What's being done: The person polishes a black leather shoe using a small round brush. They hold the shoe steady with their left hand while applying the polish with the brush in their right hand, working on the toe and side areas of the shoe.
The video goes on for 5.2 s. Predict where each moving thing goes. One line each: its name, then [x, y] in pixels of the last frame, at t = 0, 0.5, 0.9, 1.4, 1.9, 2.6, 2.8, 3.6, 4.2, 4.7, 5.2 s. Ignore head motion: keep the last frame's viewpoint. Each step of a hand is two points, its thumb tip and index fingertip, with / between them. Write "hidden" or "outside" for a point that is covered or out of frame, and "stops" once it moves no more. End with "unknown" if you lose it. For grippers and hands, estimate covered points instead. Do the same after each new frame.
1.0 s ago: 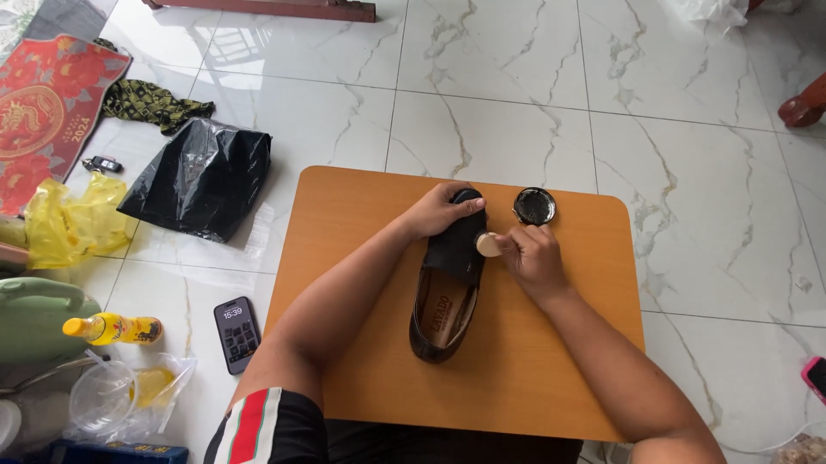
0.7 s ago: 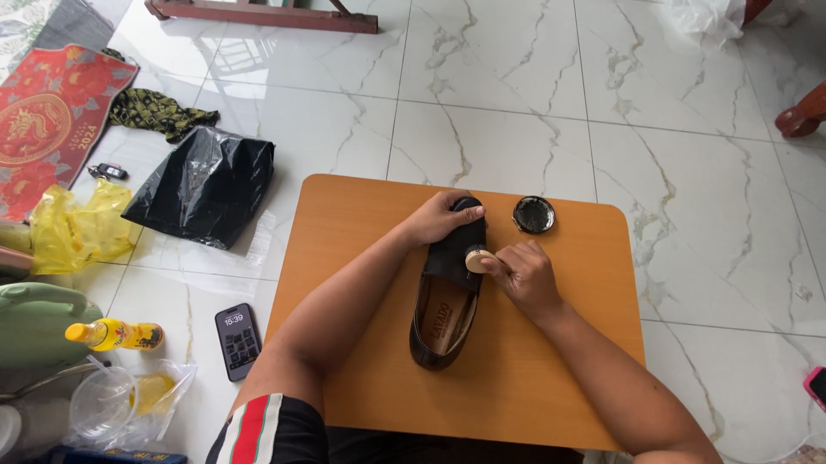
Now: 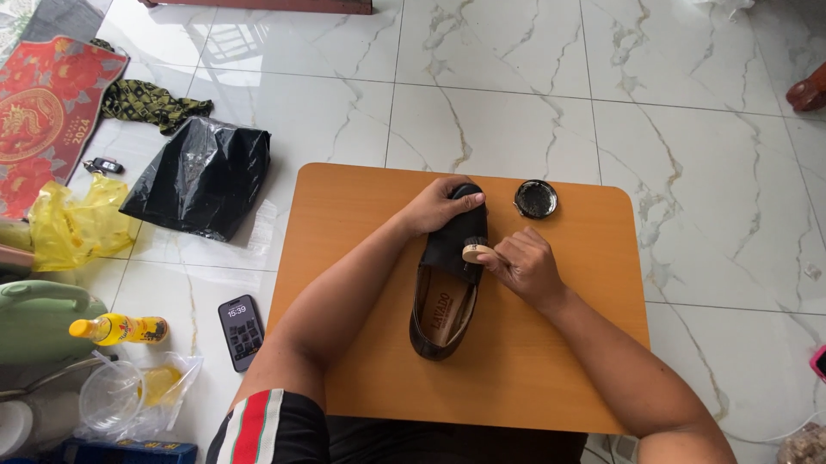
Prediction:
black leather shoe: [449, 272] [447, 274] [448, 273] [448, 272] [448, 270] [449, 274] [450, 277] [455, 297] [453, 266] [461, 276] [456, 281]
small round wooden brush: [476, 253] [476, 254] [477, 252] [476, 252] [477, 251] [485, 257] [487, 256] [479, 260] [510, 252] [523, 261] [507, 297]
left hand: [484, 195]/[480, 198] [482, 195]/[480, 198] [483, 193]/[481, 198] [482, 195]/[479, 197] [483, 194]/[481, 198] [484, 197]/[480, 199] [479, 196]/[477, 200] [493, 218]/[486, 213] [453, 174]/[465, 174] [444, 193]/[485, 195] [461, 180]/[488, 189]
right hand: [475, 256]/[503, 264] [478, 260]/[501, 264] [479, 254]/[504, 263] [478, 256]/[502, 266] [479, 254]/[503, 265] [493, 251]/[503, 263] [498, 249]/[500, 258] [484, 247]/[496, 253] [524, 238]/[528, 255] [533, 247]/[540, 260] [519, 289]/[524, 284]

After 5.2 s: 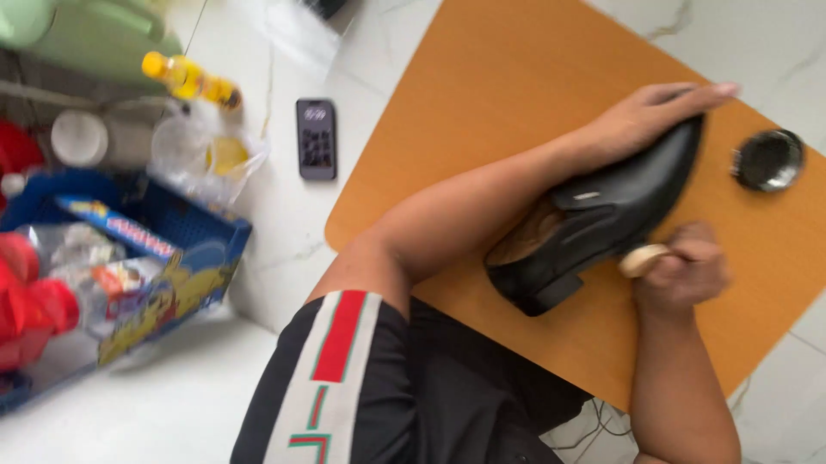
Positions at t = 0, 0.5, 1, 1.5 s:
black leather shoe: [600, 217] [589, 221] [585, 216] [581, 216]
small round wooden brush: [643, 259] [630, 246] [598, 256] [627, 247]
left hand: [728, 89]/[732, 115] [738, 78]/[689, 137] [734, 72]/[676, 128] [713, 72]/[668, 120]
right hand: [672, 262]/[672, 253] [647, 251]/[655, 246] [611, 258]/[624, 253] [649, 239]/[647, 246]

